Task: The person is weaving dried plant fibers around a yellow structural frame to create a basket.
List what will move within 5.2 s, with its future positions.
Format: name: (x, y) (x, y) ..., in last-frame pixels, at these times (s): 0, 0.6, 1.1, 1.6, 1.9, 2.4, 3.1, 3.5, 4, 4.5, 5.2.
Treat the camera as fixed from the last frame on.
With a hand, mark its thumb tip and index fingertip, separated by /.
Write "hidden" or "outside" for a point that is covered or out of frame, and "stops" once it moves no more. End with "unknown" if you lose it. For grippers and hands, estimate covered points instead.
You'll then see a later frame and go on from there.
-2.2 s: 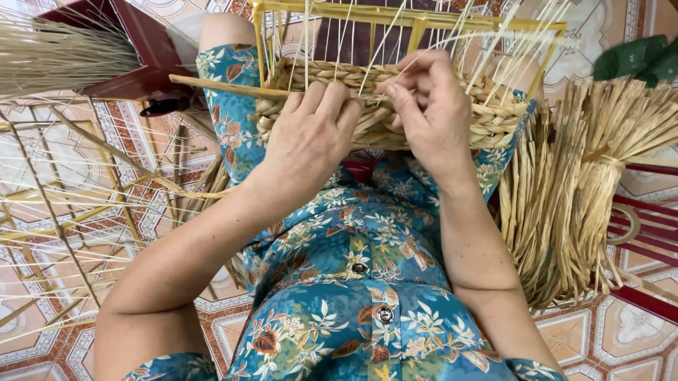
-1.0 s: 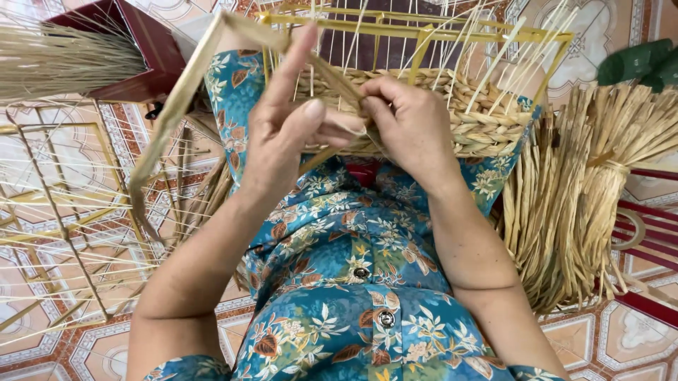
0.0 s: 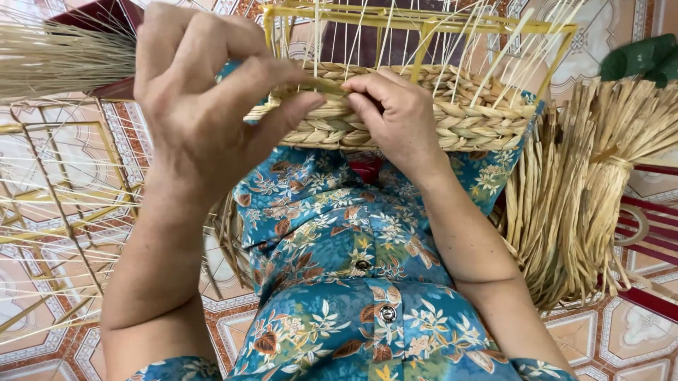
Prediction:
woven basket on yellow frame: (408, 93) (410, 92) (400, 90) (400, 97) (400, 97) (400, 97) (400, 97) (409, 86) (417, 90) (418, 87) (423, 91)
short dried fiber strand: (318, 84) (279, 63) (257, 103) (254, 102) (258, 98) (258, 98) (258, 98) (293, 98) (232, 101) (242, 81) (226, 86)
long dried fiber strand: hidden hidden hidden hidden (574, 164) outside (194, 236) (111, 155) (173, 125) (187, 129) (268, 50)
left hand: (321, 95)/(300, 77) (335, 111)/(331, 88) (272, 112)/(258, 101) (217, 97)/(197, 76) (144, 113)/(136, 109) (251, 84)/(234, 54) outside/(38, 77) (249, 110)/(242, 77) (344, 111)/(341, 93) (335, 133)/(340, 93) (300, 92)/(277, 78)
right hand: (348, 95)/(345, 83) (342, 91)/(342, 86) (377, 84)/(378, 62) (559, 166)/(565, 165) (564, 173)/(567, 172) outside (356, 181)/(341, 170) (346, 92)/(347, 75) (368, 127)/(375, 120) (358, 76)/(361, 74) (331, 97)/(335, 87)

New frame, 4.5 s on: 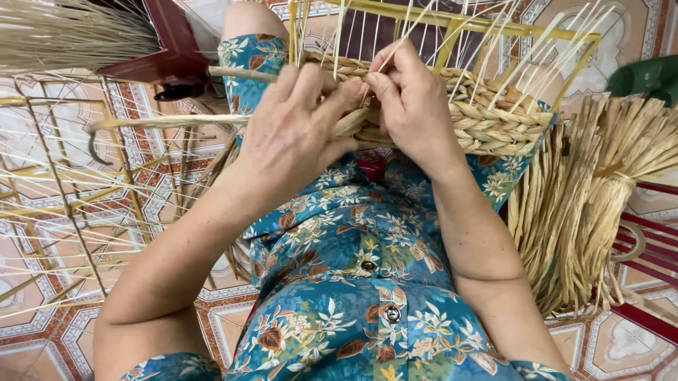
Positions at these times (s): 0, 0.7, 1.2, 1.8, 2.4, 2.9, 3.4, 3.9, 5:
short dried fiber strand: (252, 75) (238, 80) (223, 85) (229, 110) hidden hidden (307, 135) (302, 145) hidden
bent dried fiber strand: (222, 159) (222, 159) (222, 159) (322, 131) (281, 51) (255, 7) (202, 39) (265, 111) (279, 96)
long dried fiber strand: (196, 121) (285, 47) (265, 31) hidden hidden hidden hidden hidden (191, 16)
left hand: (344, 135)/(353, 95) (316, 92)/(295, 76) (329, 35)/(344, 37) (312, 133)/(310, 83) (301, 81)/(285, 67) (311, 36)/(315, 39) (300, 93)/(245, 12) (262, 117)/(253, 114) (295, 128)/(265, 99)
right hand: (371, 80)/(374, 78) (342, 99)/(347, 89) (359, 76)/(357, 71) (349, 77)/(348, 72) (321, 93)/(328, 86) (340, 78)/(337, 69) (319, 88)/(305, 73) (313, 95)/(317, 90) (305, 80)/(312, 71)

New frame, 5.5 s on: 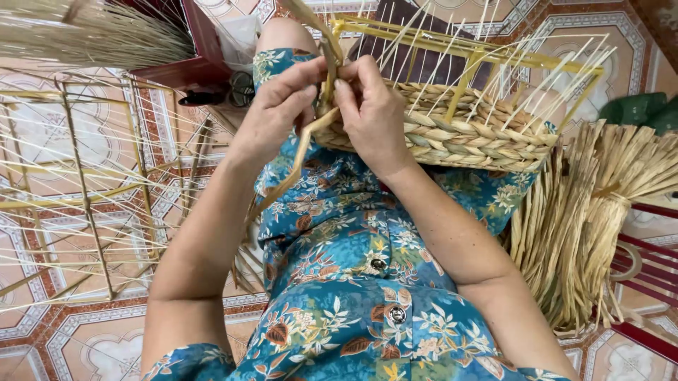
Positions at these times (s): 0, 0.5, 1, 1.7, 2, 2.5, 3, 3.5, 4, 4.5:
bent dried fiber strand: (299, 159) (299, 159) (299, 159) (299, 159) (281, 136) (256, 102) (261, 37) (309, 15) (321, 31) (347, 78)
long dried fiber strand: (307, 17) (350, 15) (337, 33) (203, 85) (202, 69) (220, 40) (156, 100) (168, 87) (171, 78) (168, 70)
left hand: (313, 88)/(325, 55) (325, 78)/(335, 65) (300, 70)/(300, 59) (167, 101)/(195, 109) (323, 177)/(298, 146) (319, 109)/(308, 97) (308, 89)/(309, 82) (321, 77)/(331, 68) (325, 90)/(324, 83) (321, 89)/(326, 90)
right hand: (340, 76)/(345, 75) (334, 87)/(332, 82) (459, 95)/(453, 85) (413, 93)/(406, 79) (300, 84)/(306, 68) (303, 69)/(296, 57) (297, 91)/(294, 88) (358, 66)/(354, 33) (346, 78)/(346, 44) (375, 120)/(357, 90)

